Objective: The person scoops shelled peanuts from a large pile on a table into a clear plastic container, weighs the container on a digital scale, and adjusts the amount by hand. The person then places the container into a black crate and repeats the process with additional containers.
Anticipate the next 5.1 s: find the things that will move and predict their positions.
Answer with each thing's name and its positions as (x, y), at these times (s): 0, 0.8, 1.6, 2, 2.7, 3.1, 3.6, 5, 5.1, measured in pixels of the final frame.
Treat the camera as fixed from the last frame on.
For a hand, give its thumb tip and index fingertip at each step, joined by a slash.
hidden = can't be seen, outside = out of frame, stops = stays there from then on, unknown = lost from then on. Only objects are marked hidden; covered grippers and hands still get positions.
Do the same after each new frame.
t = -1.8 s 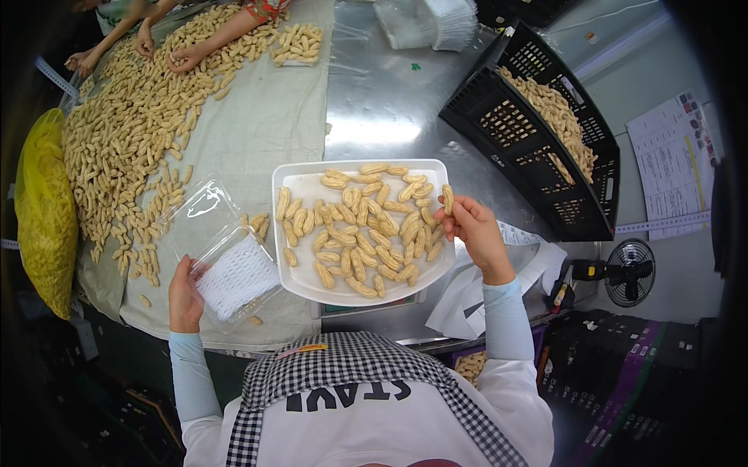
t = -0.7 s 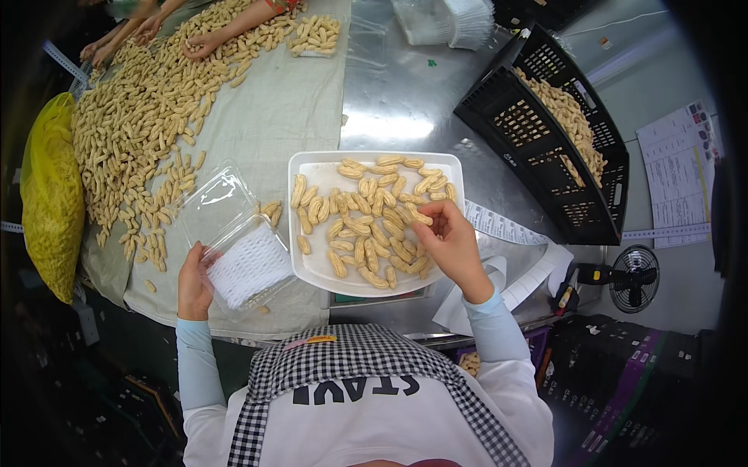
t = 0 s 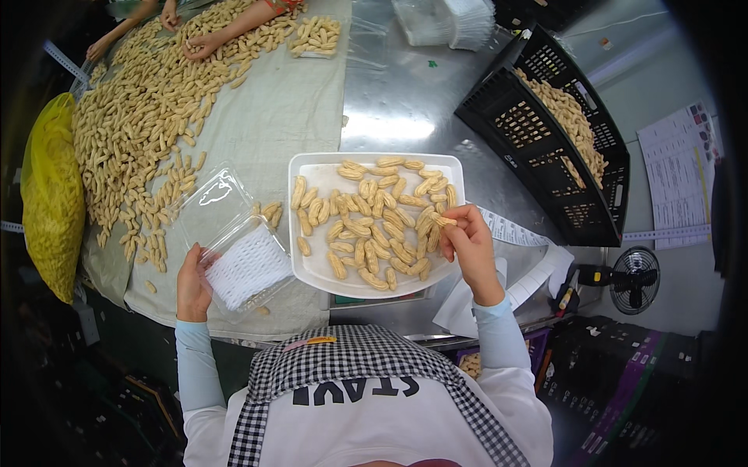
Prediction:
clear plastic clamshell container with white liner: (238, 250) (238, 247) (240, 247) (237, 250) (235, 250) (236, 250) (234, 249) (227, 262) (225, 264)
single peanut in shell: hidden hidden (447, 209) (427, 203) (449, 210) (454, 216) hidden hidden hidden
single peanut in shell: hidden hidden hidden hidden hidden hidden hidden (431, 271) (423, 283)
left hand: (194, 245)/(205, 250) (197, 240)/(207, 246) (197, 238)/(207, 243) (194, 245)/(204, 249) (193, 244)/(202, 250) (192, 245)/(201, 250) (191, 244)/(201, 249) (181, 262)/(192, 264) (180, 266)/(190, 267)
right hand: (446, 224)/(446, 218) (431, 251)/(429, 228) (438, 233)/(442, 222) (434, 209)/(428, 196) (448, 218)/(440, 202) (446, 220)/(448, 209) (436, 234)/(423, 223) (422, 275)/(424, 263) (414, 290)/(417, 277)

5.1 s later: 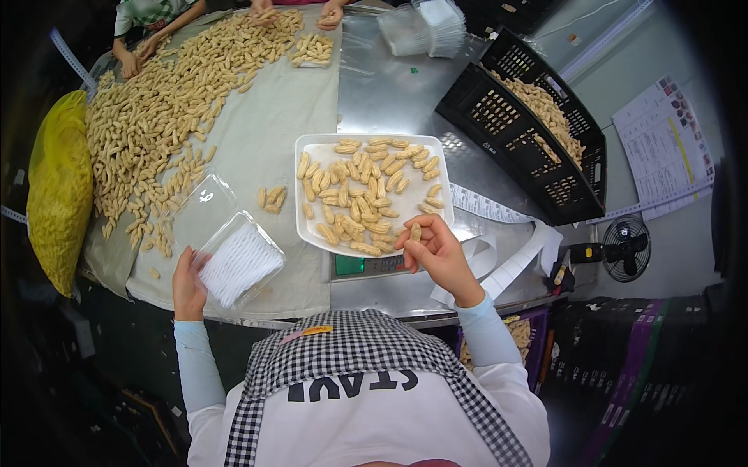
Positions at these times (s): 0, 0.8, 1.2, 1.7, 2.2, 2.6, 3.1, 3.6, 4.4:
clear plastic clamshell container with white liner: (230, 248) (200, 279) (185, 285) (185, 289) (175, 264) (125, 241) (182, 237) (179, 227) (202, 220)
single peanut in shell: (415, 233) (340, 278) (305, 276) (289, 276) (276, 274) (274, 280) stops
left hand: (187, 248)/(196, 250) (161, 286)/(171, 286) (150, 295)/(161, 294) (151, 298)/(164, 295) (140, 271)/(149, 275) (90, 235)/(99, 248) (136, 216)/(143, 229) (155, 209)/(156, 220) (166, 205)/(174, 212)
right hand: (408, 245)/(409, 233) (336, 288)/(338, 274) (306, 275)/(294, 270) (292, 275)/(281, 272) (281, 274)/(289, 267) (313, 298)/(309, 291) (451, 201)/(452, 193) (425, 166)/(425, 150) (383, 200)/(377, 180)

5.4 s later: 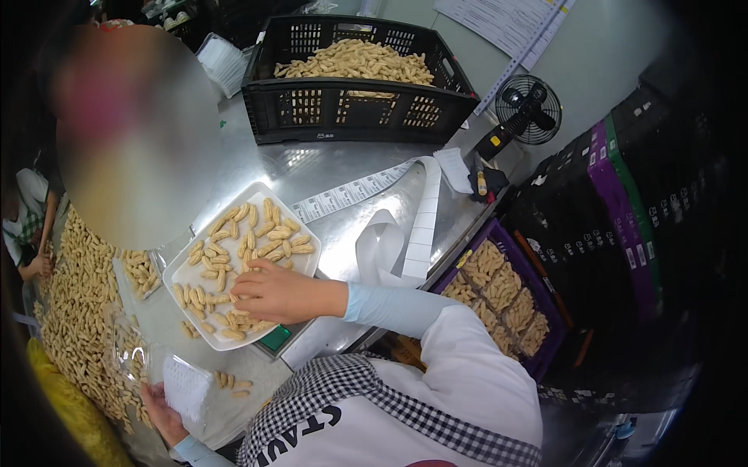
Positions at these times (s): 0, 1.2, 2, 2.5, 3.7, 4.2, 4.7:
clear plastic clamshell container with white liner: (166, 378) (150, 415) (151, 427) (156, 438) (198, 408) (210, 400) (194, 378)
left hand: (141, 384)/(152, 387) (155, 437)/(157, 430) (153, 451)/(158, 440) (159, 459)/(163, 449) (183, 432)/(197, 430) (183, 419)/(195, 419) (165, 392)/(176, 395)
right hand: (255, 314)/(243, 303) (495, 142)/(506, 140) (493, 142)/(506, 135) (487, 148)/(505, 147) (366, 211)/(357, 202) (285, 260)/(272, 252) (247, 243)/(239, 240)

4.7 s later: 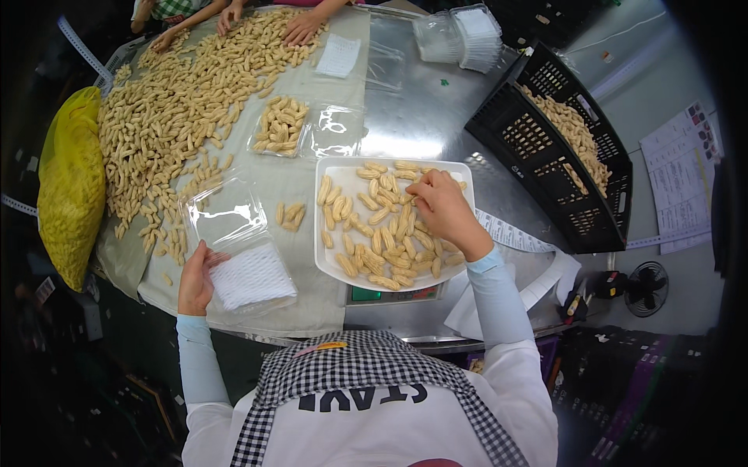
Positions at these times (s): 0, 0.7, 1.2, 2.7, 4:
clear plastic clamshell container with white liner: (242, 255) (267, 245) (282, 240) (296, 227) (292, 219)
batch of peanuts in shells: (387, 226) (387, 226) (384, 230) (330, 223) (306, 222)
left hand: (200, 242)/(209, 253) (229, 222)/(242, 228) (252, 210)/(263, 222) (272, 191)/(286, 203) (264, 189)/(282, 194)
right hand: (420, 202)/(416, 194) (430, 188)/(421, 170) (406, 181)/(393, 162) (343, 257)/(341, 208) (347, 212)/(329, 182)

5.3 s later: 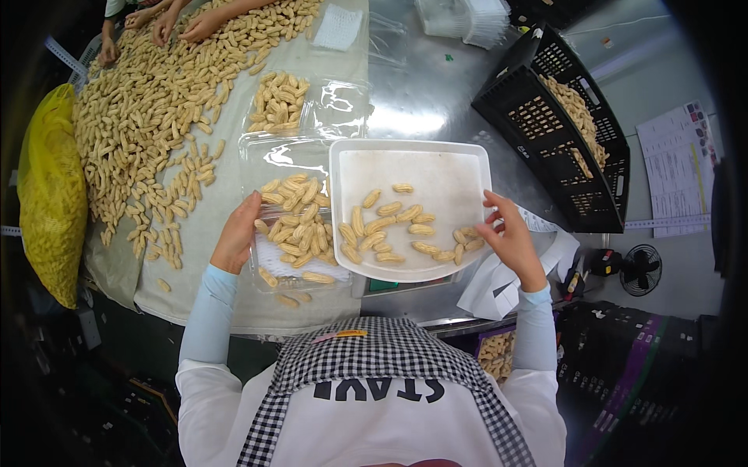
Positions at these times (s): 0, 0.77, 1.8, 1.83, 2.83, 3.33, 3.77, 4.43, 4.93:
clear plastic clamshell container with white liner: (292, 217) (304, 217) (306, 216) (304, 216) (284, 232) (344, 198) (418, 159) (418, 177) (421, 164)
batch of peanuts in shells: (298, 222) (323, 225) (313, 223) (312, 224) (289, 239) (350, 205) (423, 177) (418, 186) (415, 181)
left hand: (255, 193)/(274, 194) (268, 189)/(288, 192) (266, 193)/(284, 194) (266, 193)/(284, 194) (237, 216)/(255, 212) (279, 182)/(302, 173) (384, 135)/(395, 147) (384, 141)/(386, 148) (375, 140)/(380, 142)
right hand: (476, 229)/(484, 197) (368, 256)/(369, 209) (363, 214)/(339, 187) (361, 219)/(337, 192) (337, 240)/(330, 217) (401, 162)/(386, 148) (467, 134)/(453, 123) (470, 148)/(461, 140) (462, 158)/(466, 138)

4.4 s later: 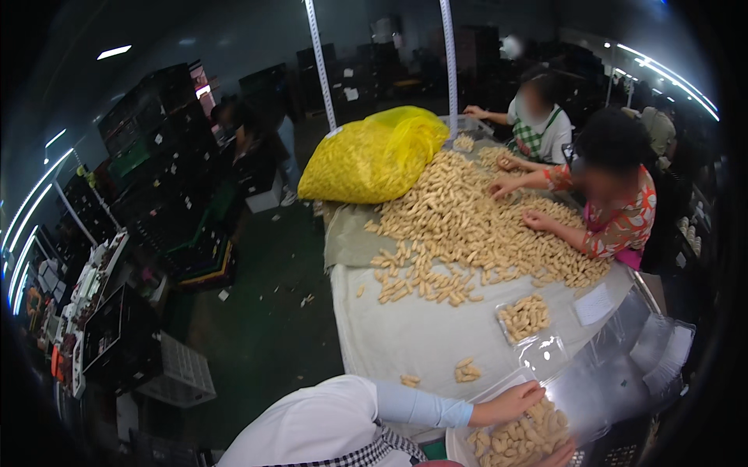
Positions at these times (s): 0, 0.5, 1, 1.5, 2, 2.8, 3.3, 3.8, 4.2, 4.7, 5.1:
clear plastic clamshell container with white liner: (528, 430) (540, 423) (526, 430) (531, 434) (527, 442) (527, 449) (517, 457) (525, 439) (522, 442) (524, 442) (521, 449)
batch of peanuts in shells: (521, 434) (526, 428) (506, 437) (524, 434) (509, 443) (502, 452) (498, 459) (514, 453) (516, 460) (515, 444) (516, 455)
left hand: (543, 391)/(538, 397) (540, 387)/(538, 392) (535, 402)/(534, 408) (533, 417)/(531, 421) (537, 413)/(535, 417) (543, 413)/(550, 407) (535, 424)/(549, 402) (493, 446)/(523, 420) (499, 463)/(523, 442) (522, 423)/(544, 406) (517, 441)/(538, 432)
right hand: (568, 442)/(570, 435) (561, 437)/(575, 430) (538, 427)/(553, 418) (525, 428)/(552, 417) (520, 431)/(540, 416) (506, 455)/(524, 438) (502, 456)/(530, 443) (486, 460)/(521, 446) (479, 464)/(511, 450) (512, 448)/(545, 438) outside

